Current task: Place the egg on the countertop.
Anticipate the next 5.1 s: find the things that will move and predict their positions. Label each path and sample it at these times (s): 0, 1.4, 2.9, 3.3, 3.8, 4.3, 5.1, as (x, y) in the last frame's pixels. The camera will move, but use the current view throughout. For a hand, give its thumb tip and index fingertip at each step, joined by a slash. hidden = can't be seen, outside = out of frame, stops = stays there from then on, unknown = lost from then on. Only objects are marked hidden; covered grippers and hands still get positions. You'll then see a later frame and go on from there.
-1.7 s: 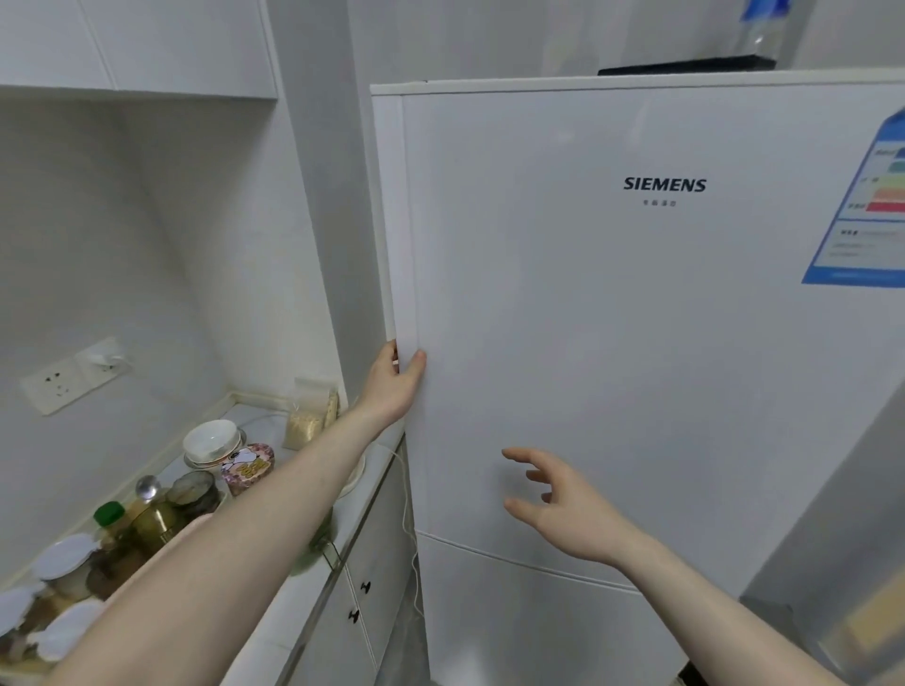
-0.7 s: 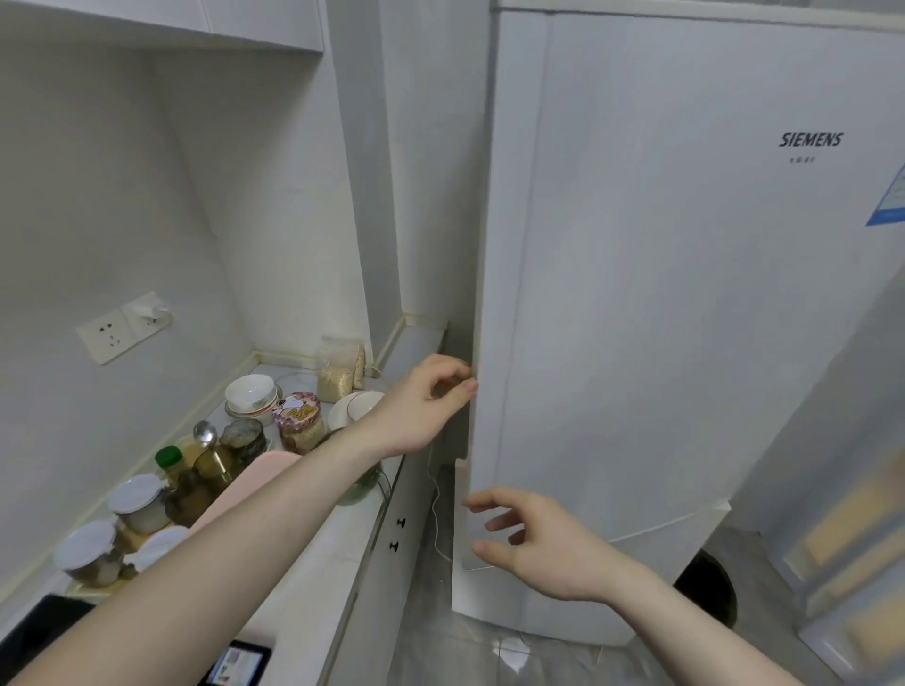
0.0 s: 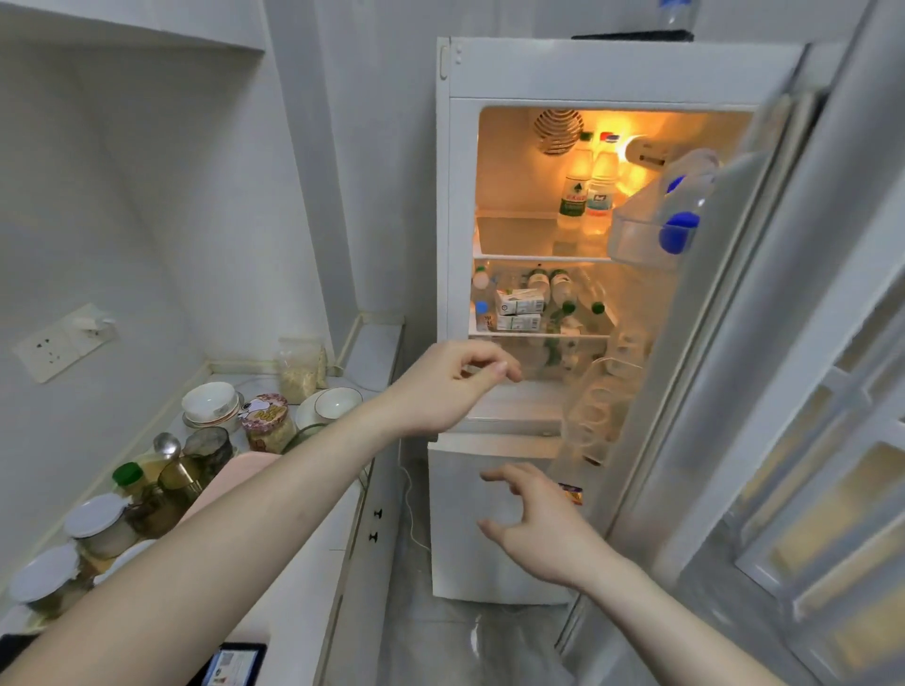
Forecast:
white upper fridge door: (714, 361) (898, 317) (898, 317) (898, 317) (898, 317) hidden hidden
light brown egg: hidden (724, 346) (670, 319) (627, 328) (529, 348) (357, 414) hidden
brown egg: hidden (745, 357) hidden hidden (628, 345) (445, 383) hidden
left hand: (505, 361)/(523, 377) (701, 332)/(711, 325) (676, 331)/(673, 308) (634, 340)/(630, 315) (536, 358)/(529, 337) (370, 420)/(348, 401) unknown
right hand: (482, 515)/(482, 469) (720, 411)/(726, 388) (754, 366)/(726, 342) (757, 375)/(728, 361) (624, 345)/(610, 333) (438, 391)/(425, 382) unknown

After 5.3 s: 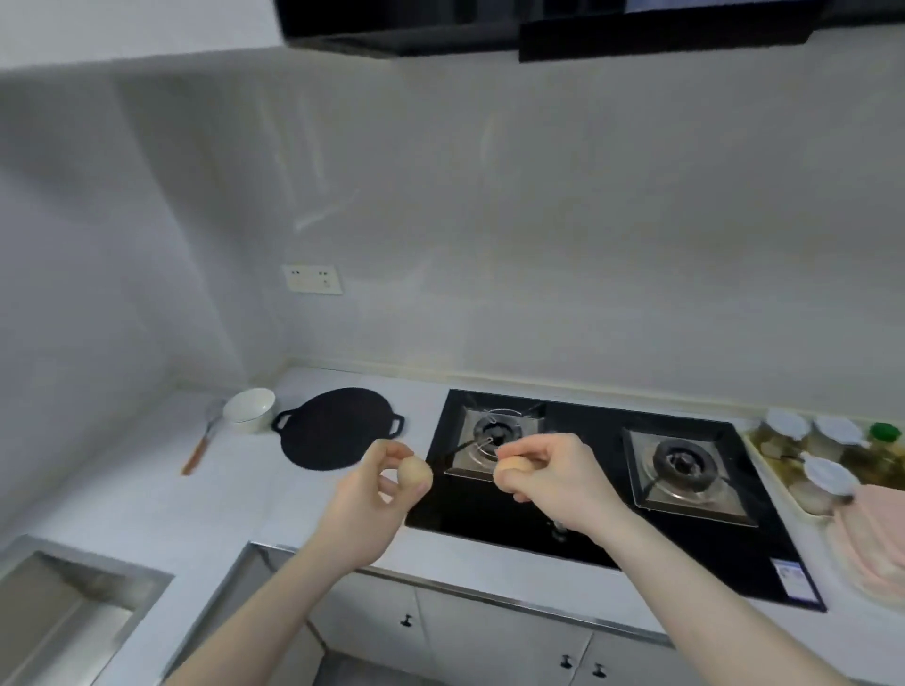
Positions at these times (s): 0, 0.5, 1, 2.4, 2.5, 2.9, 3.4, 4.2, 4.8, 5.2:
light brown egg: (414, 474) (263, 489) (249, 450) (312, 412) (304, 417) (232, 450) (213, 445) (222, 429) stops
brown egg: (513, 472) (345, 464) (327, 424) (375, 405) (361, 414) (282, 434) (239, 447) (216, 437) (205, 440) (204, 439)
left hand: (424, 478)/(411, 456) (268, 486)/(255, 474) (255, 443)/(244, 437) (313, 406)/(310, 404) (305, 410)/(301, 410) (233, 441)/(233, 453) (208, 440)/(208, 444) (195, 445)/(197, 439) (182, 448)/(185, 445) (184, 444)/(185, 439)
right hand: (505, 479)/(495, 457) (344, 473)/(335, 458) (325, 430)/(320, 420) (369, 406)/(378, 403) (356, 413)/(365, 411) (277, 435)/(285, 431) (238, 442)/(239, 447) (211, 440)/(208, 444) (204, 445)/(210, 441) (209, 445)/(215, 439)

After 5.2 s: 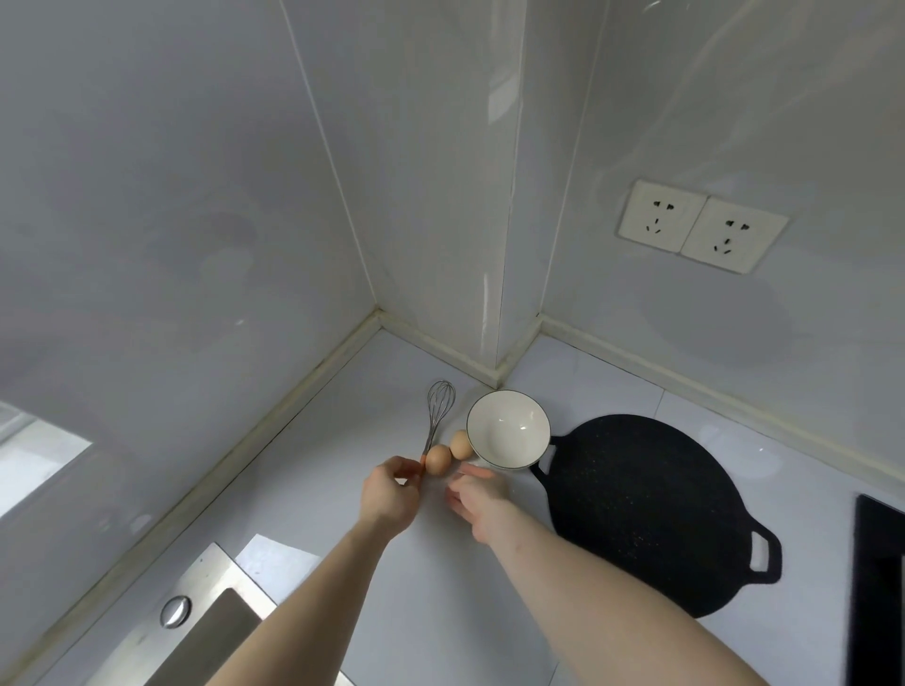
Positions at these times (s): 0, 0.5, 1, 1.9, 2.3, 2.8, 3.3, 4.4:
left hand: (417, 474)/(423, 471) (418, 527)/(428, 513) (564, 618)/(568, 583) unknown
right hand: (453, 487)/(455, 467) (516, 545)/(507, 512) outside/(705, 655) unknown

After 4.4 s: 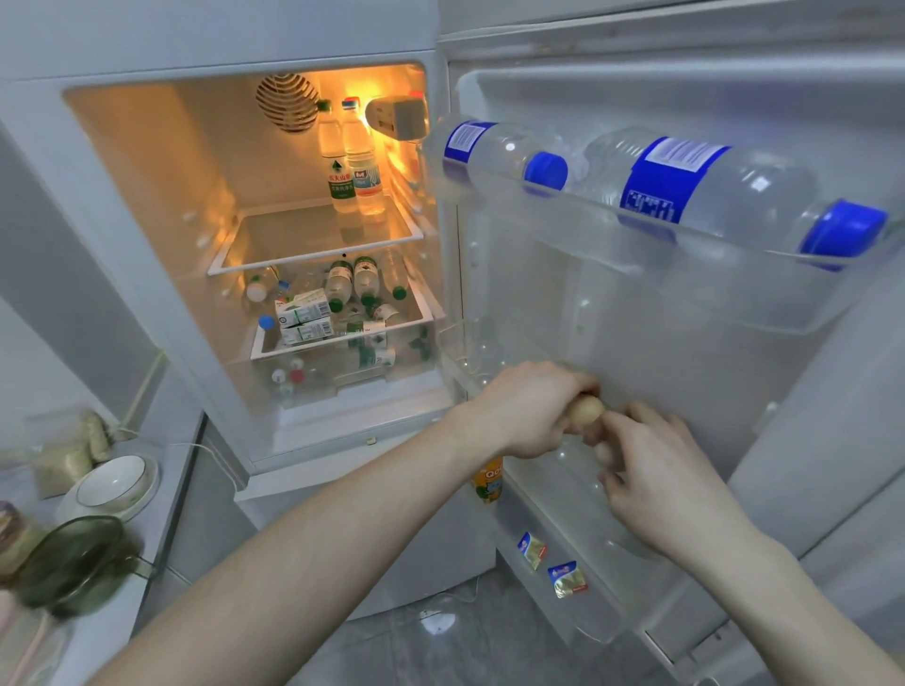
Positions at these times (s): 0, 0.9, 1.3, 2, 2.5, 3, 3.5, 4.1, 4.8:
tan egg: (584, 412) (419, 434) (201, 577) outside hidden hidden hidden hidden hidden
pale cream egg: (608, 453) (596, 437) (316, 556) outside hidden hidden hidden hidden hidden
left hand: (581, 423)/(593, 392) (420, 456)/(424, 416) (198, 614)/(192, 569) outside unknown
right hand: (607, 476)/(587, 443) (601, 442)/(575, 433) (309, 574)/(283, 555) outside unknown

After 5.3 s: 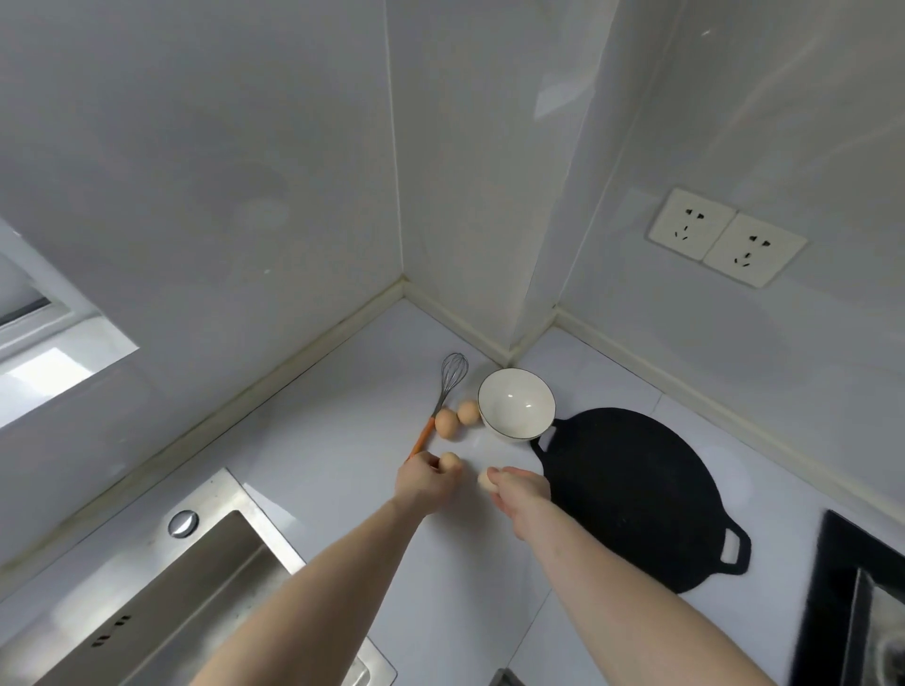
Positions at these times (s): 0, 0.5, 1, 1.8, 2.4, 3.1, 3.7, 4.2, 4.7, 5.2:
tan egg: (451, 465) (450, 460) (451, 458) (446, 459) (446, 459) (446, 459) (446, 459) (446, 459) (445, 509) (451, 462)
pale cream egg: (488, 480) (474, 451) (480, 448) (486, 445) stops
left hand: (453, 460)/(444, 479) (454, 450)/(444, 458) (449, 454)/(433, 463) (443, 468)/(427, 472) (443, 527)/(435, 505) outside outside outside (456, 600)/(458, 548) (446, 511)/(468, 473)
right hand: (486, 477)/(493, 484) (477, 444)/(477, 448) (483, 450)/(485, 445) (494, 460)/(508, 458) (560, 552)/(565, 513) outside unknown

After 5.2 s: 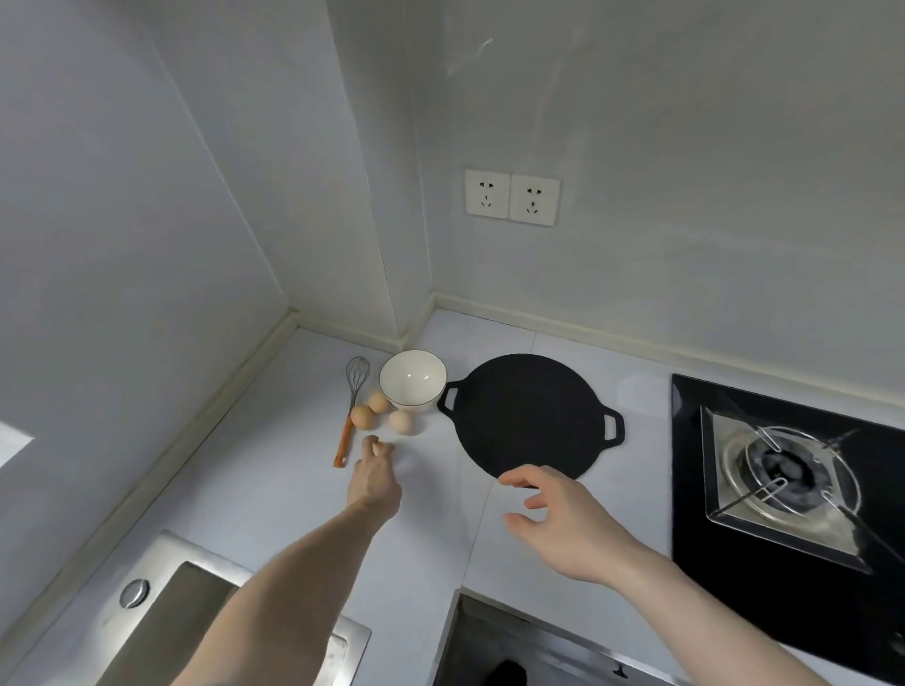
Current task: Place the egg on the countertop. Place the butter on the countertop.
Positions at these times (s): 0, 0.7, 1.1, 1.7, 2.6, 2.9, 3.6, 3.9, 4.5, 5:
tan egg: (379, 450) (379, 429) (380, 428) (379, 426) (414, 474) hidden hidden hidden hidden hidden
left hand: (376, 485)/(389, 449) (375, 470)/(390, 434) (377, 474)/(391, 436) (377, 484)/(391, 450) (647, 555)/(668, 516) outside unknown
right hand: (509, 508)/(498, 474) (487, 487)/(482, 457) (499, 491)/(492, 461) (500, 505)/(494, 471) (775, 655)/(765, 599) outside unknown

